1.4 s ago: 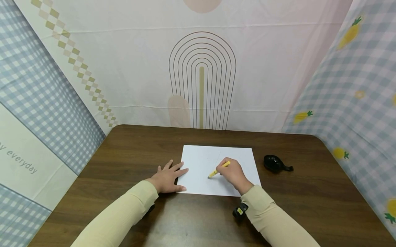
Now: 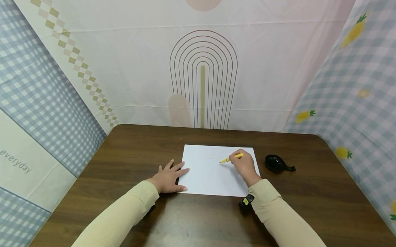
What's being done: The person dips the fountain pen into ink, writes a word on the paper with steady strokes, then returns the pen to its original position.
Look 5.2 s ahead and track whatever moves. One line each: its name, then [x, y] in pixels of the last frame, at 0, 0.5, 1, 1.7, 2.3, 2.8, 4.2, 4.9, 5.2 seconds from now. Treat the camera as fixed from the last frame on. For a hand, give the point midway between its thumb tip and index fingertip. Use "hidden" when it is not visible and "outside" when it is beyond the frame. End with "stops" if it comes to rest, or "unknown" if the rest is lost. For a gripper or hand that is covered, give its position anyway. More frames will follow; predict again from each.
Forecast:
yellow fountain pen: [231, 158] [232, 156] [231, 155] [232, 157] [234, 159] [236, 161] [242, 166] [244, 169] [247, 171]
right hand: [232, 157] [232, 154] [231, 153] [232, 155] [235, 158] [237, 160] [243, 166] [246, 169] [247, 170]

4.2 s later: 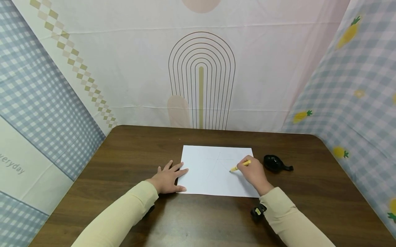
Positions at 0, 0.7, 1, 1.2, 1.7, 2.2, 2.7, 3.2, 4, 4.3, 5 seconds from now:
yellow fountain pen: [240, 166] [243, 169] [245, 170] [245, 171] [247, 171] [247, 171] [250, 167] [255, 164] [261, 161] [263, 161] [269, 161]
right hand: [242, 166] [244, 169] [246, 170] [247, 170] [248, 171] [248, 171] [250, 166] [255, 163] [261, 158] [265, 157] [272, 158]

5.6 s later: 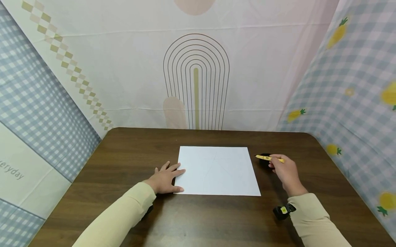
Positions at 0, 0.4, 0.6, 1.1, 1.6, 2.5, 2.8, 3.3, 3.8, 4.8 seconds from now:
yellow fountain pen: [270, 158] [274, 159] [275, 159] [278, 160] [282, 161] [289, 162] [290, 163] [291, 166] [292, 168] [290, 170]
right hand: [272, 157] [276, 158] [277, 159] [281, 161] [285, 162] [292, 164] [293, 166] [294, 168] [296, 170] [294, 174]

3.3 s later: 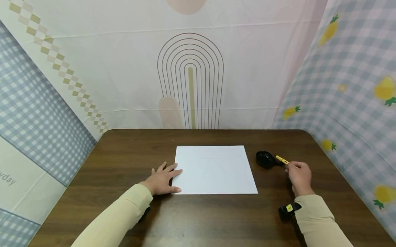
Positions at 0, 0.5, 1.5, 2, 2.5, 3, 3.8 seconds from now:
right hand: [290, 165] [291, 167] [289, 170] [289, 172] stops

